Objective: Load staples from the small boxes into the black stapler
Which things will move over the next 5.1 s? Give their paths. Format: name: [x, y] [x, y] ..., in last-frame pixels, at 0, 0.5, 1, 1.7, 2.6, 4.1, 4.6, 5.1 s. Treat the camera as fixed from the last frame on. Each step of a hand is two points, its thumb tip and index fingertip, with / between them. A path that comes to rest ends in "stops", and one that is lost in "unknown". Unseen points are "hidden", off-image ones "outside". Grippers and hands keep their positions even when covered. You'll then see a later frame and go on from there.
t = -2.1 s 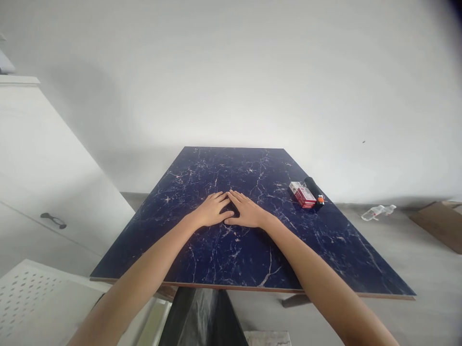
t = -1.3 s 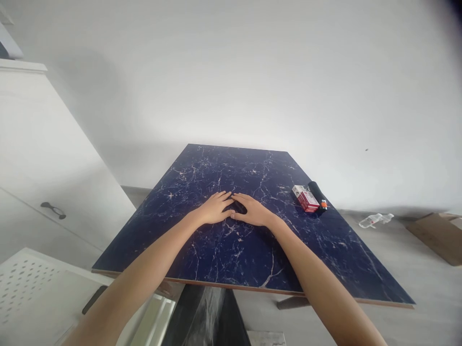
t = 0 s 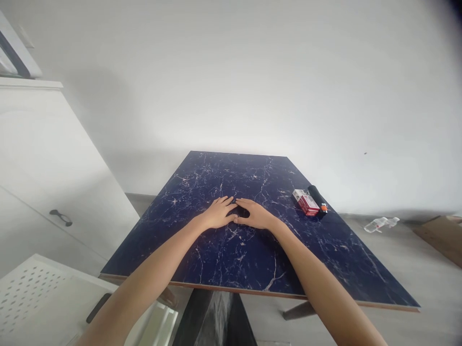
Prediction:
black stapler with orange button: [318, 199] [318, 199] [318, 199] [275, 187] [197, 193] [204, 192] stops
red and white staple box: [309, 204] [309, 204] [309, 204] [267, 197] [190, 196] [192, 195] [191, 195] [185, 191]
red and white staple box: [310, 211] [310, 211] [310, 211] [268, 205] [190, 204] hidden hidden hidden
red and white staple box: [298, 195] [298, 195] [298, 195] [262, 190] [196, 187] [199, 186] [200, 185] [203, 184]
left hand: [237, 215]/[239, 203] [237, 215]/[239, 204] [223, 196]/[217, 207] [222, 196]/[221, 201] [194, 195]/[193, 190] [199, 201]/[202, 190] [198, 201]/[201, 191] [190, 197]/[193, 189]
right hand: [234, 221]/[233, 200] [234, 220]/[233, 201] [313, 191]/[322, 186] [273, 193]/[274, 190] [207, 191]/[208, 193] [210, 198]/[212, 183] [211, 196]/[210, 184] [215, 195]/[213, 189]

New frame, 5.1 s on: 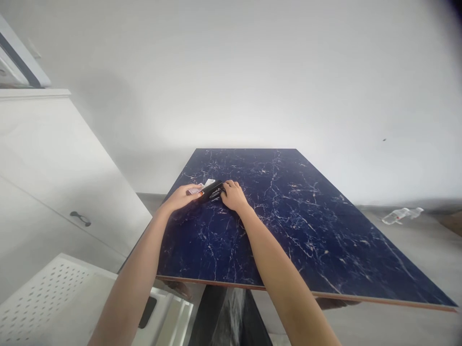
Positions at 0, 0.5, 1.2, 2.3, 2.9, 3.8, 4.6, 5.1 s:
red and white staple box: [195, 189] [184, 185] hidden [193, 183] [222, 193] stops
left hand: [199, 196]/[202, 187] [186, 187]/[182, 179] [199, 193]/[196, 191] [194, 185]/[193, 178] [218, 196]/[221, 187] [219, 196]/[219, 190] stops
right hand: [224, 192]/[222, 186] [229, 197]/[225, 193] [232, 201]/[229, 197] [231, 192]/[230, 189] [227, 188]/[225, 192] [238, 185]/[237, 185] [236, 186]/[238, 186] [234, 187]/[237, 189]

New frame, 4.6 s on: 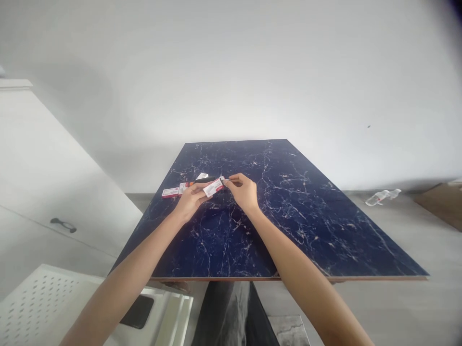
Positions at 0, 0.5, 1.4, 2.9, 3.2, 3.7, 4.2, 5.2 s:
red and white staple box: [214, 187] [213, 186] [208, 183] [212, 189] [211, 190] [212, 190] [210, 195] [206, 198]
left hand: [210, 191]/[210, 186] [209, 191]/[208, 185] [204, 187]/[204, 180] [209, 194]/[210, 185] [209, 194]/[210, 185] [210, 195]/[211, 185] [210, 194]/[210, 192] [192, 191]/[194, 180]
right hand: [226, 179]/[228, 180] [224, 181]/[227, 183] [219, 191]/[214, 177] [219, 188]/[218, 186] [220, 188]/[219, 187] [221, 189]/[218, 189] [229, 191]/[228, 183] [217, 203]/[217, 181]

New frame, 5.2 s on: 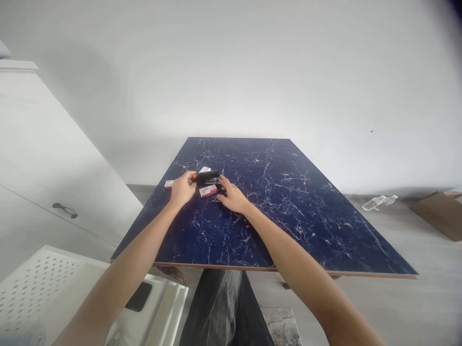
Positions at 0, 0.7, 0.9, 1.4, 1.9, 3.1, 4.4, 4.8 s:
black stapler with orange button: [207, 179] [207, 178] [206, 178] [206, 178] [206, 178] [211, 178] [238, 193] [238, 191]
red and white staple box: [208, 191] [208, 191] [208, 191] [207, 192] [210, 190] [216, 196] [244, 213] [244, 213]
red and white staple box: [170, 184] [170, 184] [168, 183] [165, 180] [186, 166] [213, 217] stops
left hand: [194, 184]/[196, 173] [192, 183]/[196, 172] [187, 182]/[189, 171] [191, 185]/[189, 177] [188, 174]/[187, 162] [206, 171]/[211, 173] [223, 191]/[226, 191] [222, 190]/[226, 190]
right hand: [219, 196]/[220, 175] [218, 195]/[217, 178] [217, 196]/[211, 187] [213, 198]/[211, 191] [215, 196]/[214, 184] [224, 199]/[219, 192] [245, 198]/[246, 194] [253, 198]/[250, 193]

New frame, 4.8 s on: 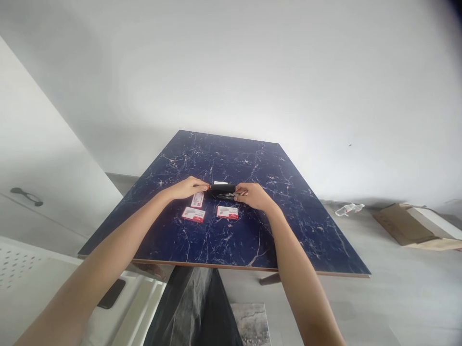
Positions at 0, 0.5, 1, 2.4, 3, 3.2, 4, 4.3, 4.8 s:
red and white staple box: [227, 212] [224, 213] [227, 186] [218, 182] [214, 179] [214, 178] [211, 175] [206, 169] [219, 181]
left hand: [207, 189]/[211, 189] [206, 184]/[208, 185] [220, 202]/[226, 183] [213, 185]/[214, 171] [206, 177]/[206, 171] [205, 175]/[206, 172] [201, 170]/[198, 167] [197, 168]/[196, 164] [212, 180]/[212, 172]
right hand: [237, 199]/[236, 194] [224, 217]/[223, 207] [229, 182]/[229, 180] [229, 183]/[230, 178] [223, 188]/[226, 185] [224, 187]/[225, 185] [229, 186]/[228, 188] [237, 179]/[235, 179] [232, 178]/[231, 188]

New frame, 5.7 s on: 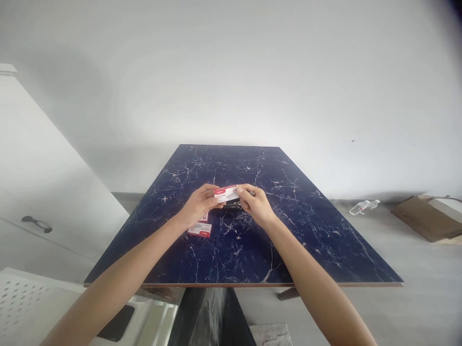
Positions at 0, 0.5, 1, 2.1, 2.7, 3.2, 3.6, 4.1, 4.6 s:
red and white staple box: [226, 194] [225, 199] [223, 202] [230, 226] [232, 230] stops
left hand: [219, 199]/[220, 191] [220, 198]/[224, 188] [224, 203]/[223, 179] [232, 229]/[237, 210] [211, 192]/[214, 190] [209, 190]/[212, 187] [206, 188]/[213, 187] [209, 191]/[215, 189] [214, 209]/[220, 193]
right hand: [238, 188]/[235, 192] [231, 207]/[233, 202] [221, 212]/[226, 190] unknown

